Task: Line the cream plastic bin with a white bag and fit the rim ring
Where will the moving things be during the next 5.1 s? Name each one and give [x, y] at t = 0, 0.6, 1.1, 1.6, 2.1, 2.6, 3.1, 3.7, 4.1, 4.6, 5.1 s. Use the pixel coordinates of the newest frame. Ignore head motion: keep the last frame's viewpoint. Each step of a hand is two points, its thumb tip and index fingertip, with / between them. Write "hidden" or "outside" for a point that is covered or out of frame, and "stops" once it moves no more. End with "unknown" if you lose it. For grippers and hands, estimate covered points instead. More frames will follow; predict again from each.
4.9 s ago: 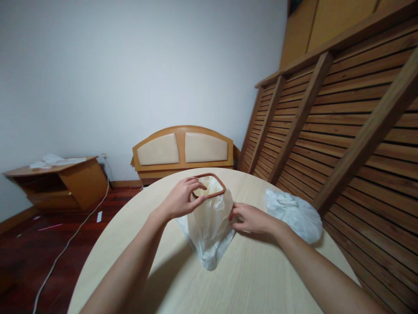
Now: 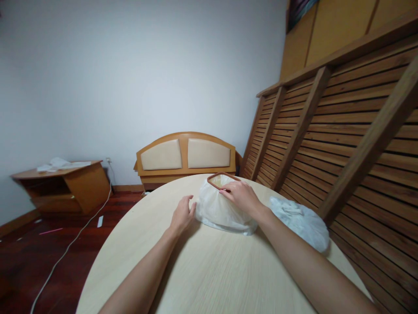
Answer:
cream plastic bin: [221, 202] [241, 185] [243, 185] [250, 185] [250, 185] [250, 185] [250, 185] [240, 189] [220, 212] [222, 214] [217, 211]
brown rim ring: [223, 182] [244, 169] [250, 169] [253, 170] [253, 170] [253, 170] [253, 170] [243, 173] [220, 187] [246, 181] [239, 194]
white plastic bag: [223, 208] [240, 189] [240, 189] [248, 189] [248, 189] [248, 189] [248, 189] [239, 193] [226, 220] [229, 221] [224, 219]
left hand: [195, 202]/[194, 197] [212, 224]/[215, 221] [212, 225]/[216, 220] [218, 237]/[219, 222] [219, 237]/[221, 222] [218, 236]/[220, 222] [216, 234]/[218, 222] [213, 227]/[211, 208] [216, 226]/[200, 196] [222, 228]/[200, 197] [220, 223]/[196, 196]
right hand: [220, 191]/[220, 191] [238, 172]/[239, 173] [240, 176]/[240, 170] [225, 229]/[224, 216] [226, 229]/[224, 215] [225, 228]/[224, 215] [241, 187]/[240, 178] [238, 176]/[235, 177] [219, 192]/[210, 192] [247, 169]/[243, 166] [231, 184]/[225, 183]

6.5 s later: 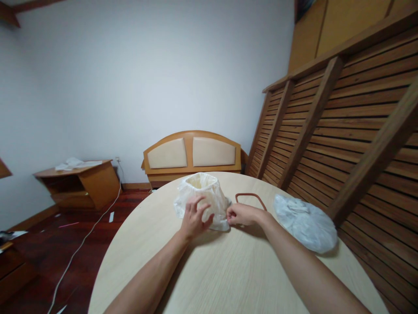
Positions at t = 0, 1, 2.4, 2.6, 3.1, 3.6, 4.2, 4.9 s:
white plastic bag: [205, 201] [206, 183] [208, 186] [210, 183] [214, 180] [229, 175] [215, 170] [222, 185]
left hand: [211, 214]/[212, 204] [185, 177]/[184, 179] [195, 180]/[189, 189] [201, 185]/[196, 190] [198, 193]/[203, 180] [208, 196]/[210, 197] [183, 172]/[185, 170] [199, 178]/[202, 189]
right hand: [231, 224]/[230, 225] [225, 182]/[226, 177] [227, 197]/[218, 196] [229, 184]/[224, 171] [231, 177]/[226, 160] [254, 163]/[253, 143] [248, 166]/[251, 146] [243, 164]/[240, 161]

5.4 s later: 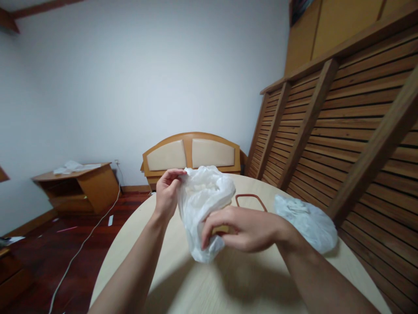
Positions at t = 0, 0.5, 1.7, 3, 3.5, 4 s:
white plastic bag: [203, 208] [208, 229] [214, 219] [215, 221] [226, 206] [230, 208]
left hand: [183, 179]/[182, 174] [194, 190]/[192, 182] [201, 185]/[204, 173] [202, 181]/[200, 178] [190, 189]/[168, 163] [210, 188]/[215, 176]
right hand: [223, 237]/[205, 250] [234, 183]/[236, 187] [238, 213]/[219, 191] [203, 216]/[214, 166] [226, 204]/[215, 185] [228, 183]/[230, 155]

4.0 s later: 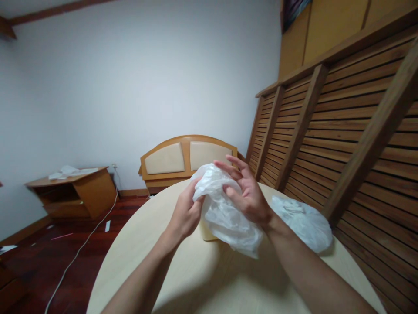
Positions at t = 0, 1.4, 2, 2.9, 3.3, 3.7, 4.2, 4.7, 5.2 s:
white plastic bag: [224, 208] [160, 228] [155, 232] [144, 236] stops
white plastic bag: [303, 223] [303, 223] [295, 225] [225, 236] [220, 241] [207, 254] [217, 254] [194, 245] [223, 251]
left hand: [206, 190]/[211, 178] [167, 206]/[163, 188] [174, 234]/[172, 213] [218, 203]/[221, 199] [218, 200]/[214, 196] [215, 195]/[208, 197] [211, 194]/[208, 194] [206, 188]/[204, 188] [218, 196]/[209, 180]
right hand: [223, 185]/[225, 159] [255, 187]/[255, 181] [284, 209]/[274, 200] [226, 218]/[221, 200] [223, 206]/[219, 198] [216, 213]/[219, 204] [227, 206]/[223, 205] [227, 188]/[225, 180] [217, 209]/[209, 178]

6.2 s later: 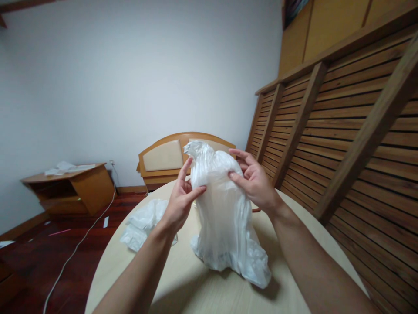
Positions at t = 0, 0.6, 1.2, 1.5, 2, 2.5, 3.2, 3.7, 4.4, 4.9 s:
white plastic bag: [225, 218] [219, 206] [217, 226] [213, 239] [216, 241] [215, 165] [201, 173] [201, 178] [199, 172] [200, 177]
left hand: [209, 185]/[191, 158] [172, 169]/[161, 157] [183, 194]/[179, 184] [196, 251]/[198, 228] [216, 281]/[221, 250] [212, 188]/[207, 175] [193, 174]/[200, 171] [202, 183]/[199, 173] [195, 174]/[195, 166] [189, 164]/[195, 166]
right hand: [226, 173]/[227, 152] [253, 154]/[256, 146] [247, 173]/[245, 170] [239, 247]/[229, 213] [235, 279]/[221, 242] [231, 179]/[230, 154] [216, 176]/[214, 162] [213, 174]/[215, 173] [220, 197]/[216, 196] [218, 190]/[215, 193]

